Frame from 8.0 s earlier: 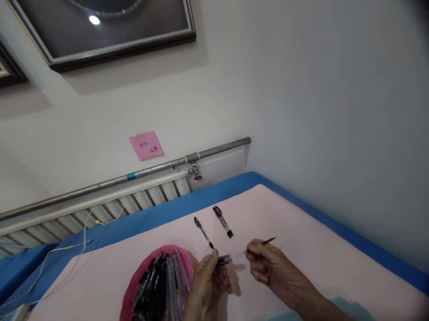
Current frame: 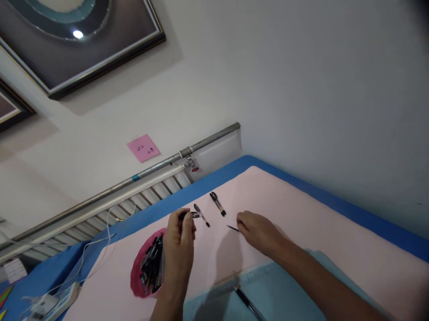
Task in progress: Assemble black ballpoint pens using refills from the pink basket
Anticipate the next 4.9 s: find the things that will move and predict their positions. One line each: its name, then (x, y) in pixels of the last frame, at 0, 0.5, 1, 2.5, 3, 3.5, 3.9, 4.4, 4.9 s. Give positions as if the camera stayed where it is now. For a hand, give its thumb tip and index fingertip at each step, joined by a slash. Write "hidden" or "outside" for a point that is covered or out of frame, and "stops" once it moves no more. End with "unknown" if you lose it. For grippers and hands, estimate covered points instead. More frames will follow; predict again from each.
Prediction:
black and clear pen cap: (201, 226) (203, 229) (206, 233) (214, 238) (219, 233) (215, 229) (212, 227) (211, 230) (213, 232)
right hand: (242, 222)/(242, 232) (243, 222)/(242, 230) (223, 231)/(220, 236) (218, 238)/(213, 236) (218, 232)/(216, 229) (215, 227)/(214, 223) (211, 230)/(209, 223) (209, 231)/(210, 223) (212, 224)/(214, 221)

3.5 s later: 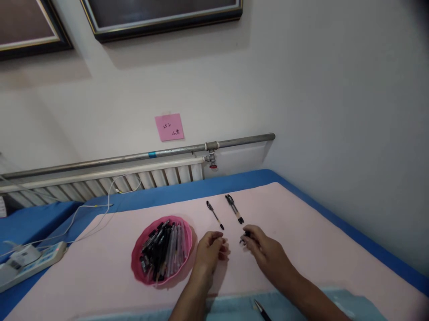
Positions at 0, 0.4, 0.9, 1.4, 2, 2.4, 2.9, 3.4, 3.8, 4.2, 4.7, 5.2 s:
black and clear pen cap: (245, 237) (241, 234) (240, 237) (243, 240) (242, 240) (241, 240) (249, 235) (254, 225) (248, 229) (242, 241) (227, 240) (225, 237)
left hand: (225, 237)/(222, 235) (224, 236)/(220, 235) (226, 239)/(224, 237) (241, 245)/(237, 241) (238, 245)/(236, 243) (236, 244)/(237, 241) (230, 245)/(231, 240) (226, 243)/(225, 239) (226, 243)/(226, 240) (229, 239)/(229, 238) (229, 238)/(227, 241) (227, 239)/(225, 235)
right hand: (247, 235)/(243, 230) (241, 236)/(237, 228) (239, 237)/(239, 228) (245, 232)/(242, 228) (249, 232)/(242, 229) (249, 232)/(243, 231) (250, 238)/(246, 229) (253, 232)/(250, 221) (248, 234)/(246, 221) (240, 247)/(233, 228) (258, 234)/(252, 232) (263, 243)/(258, 242)

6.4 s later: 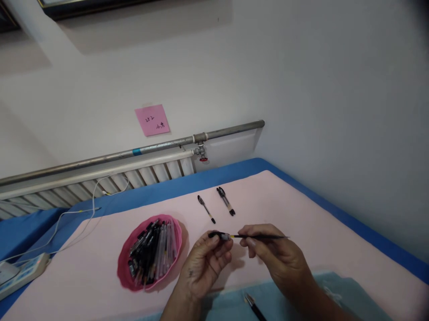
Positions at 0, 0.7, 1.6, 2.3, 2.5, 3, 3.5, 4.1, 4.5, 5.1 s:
thin black ink refill: (258, 236) (258, 236) (254, 235) (252, 233) (253, 233) (261, 232) (260, 232) (288, 226) (280, 231) (269, 231)
left hand: (220, 237)/(218, 234) (220, 237)/(217, 234) (220, 239)/(218, 234) (223, 239)/(220, 233) (222, 238)/(220, 232) (226, 240)/(224, 233) (222, 238)/(219, 232) (218, 236)/(218, 231) (221, 236)/(221, 234) (225, 238)/(225, 240)
right hand: (251, 238)/(245, 234) (249, 237)/(244, 233) (242, 232)/(237, 235) (245, 228)/(245, 232) (246, 228)/(245, 233) (242, 230)/(243, 234) (243, 229)/(243, 232) (251, 224)/(249, 230) (246, 231)/(245, 235) (240, 233)/(241, 240)

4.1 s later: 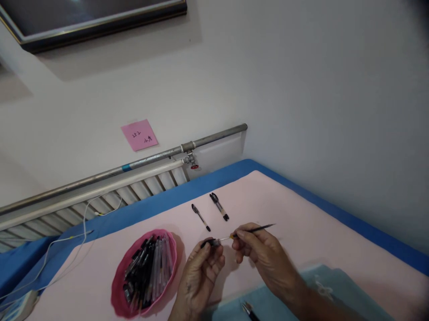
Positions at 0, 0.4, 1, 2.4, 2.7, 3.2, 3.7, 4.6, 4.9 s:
thin black ink refill: (249, 231) (246, 236) (241, 235) (247, 232) (244, 235) (243, 237) (243, 238) (257, 222) (258, 222)
left hand: (210, 245)/(210, 240) (212, 244)/(213, 243) (217, 246)/(217, 248) (212, 246)/(214, 249) (213, 245)/(216, 247) (212, 246)/(214, 241) (215, 249)/(214, 242) (207, 243)/(205, 240) unknown
right hand: (236, 230)/(236, 235) (233, 236)/(233, 240) (229, 239)/(231, 246) (236, 234)/(239, 241) (234, 237)/(235, 243) (232, 238)/(230, 243) (229, 238)/(231, 245) (247, 220)/(249, 225) (250, 219)/(253, 225)

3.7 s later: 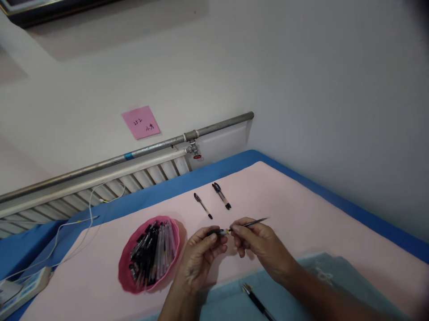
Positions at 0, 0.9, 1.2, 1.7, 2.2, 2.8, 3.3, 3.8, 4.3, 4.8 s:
black and clear pen cap: (217, 233) (207, 232) (207, 228) (208, 218) (204, 223) (208, 243) (200, 241) (202, 244) (219, 250) (223, 256)
thin black ink refill: (246, 225) (260, 210) (262, 210) (273, 201) (281, 200) (256, 214) (238, 228) (240, 234) (239, 239) (237, 244)
left hand: (217, 235)/(217, 228) (210, 229)/(207, 226) unknown
right hand: (232, 224)/(234, 231) (251, 207)/(253, 212) (254, 206)/(257, 212) (264, 199)/(268, 205) (268, 190)/(264, 195) (246, 214)/(252, 224) (235, 234)/(242, 240) (238, 237)/(240, 237) (224, 253)/(216, 237) (225, 248)/(224, 243)

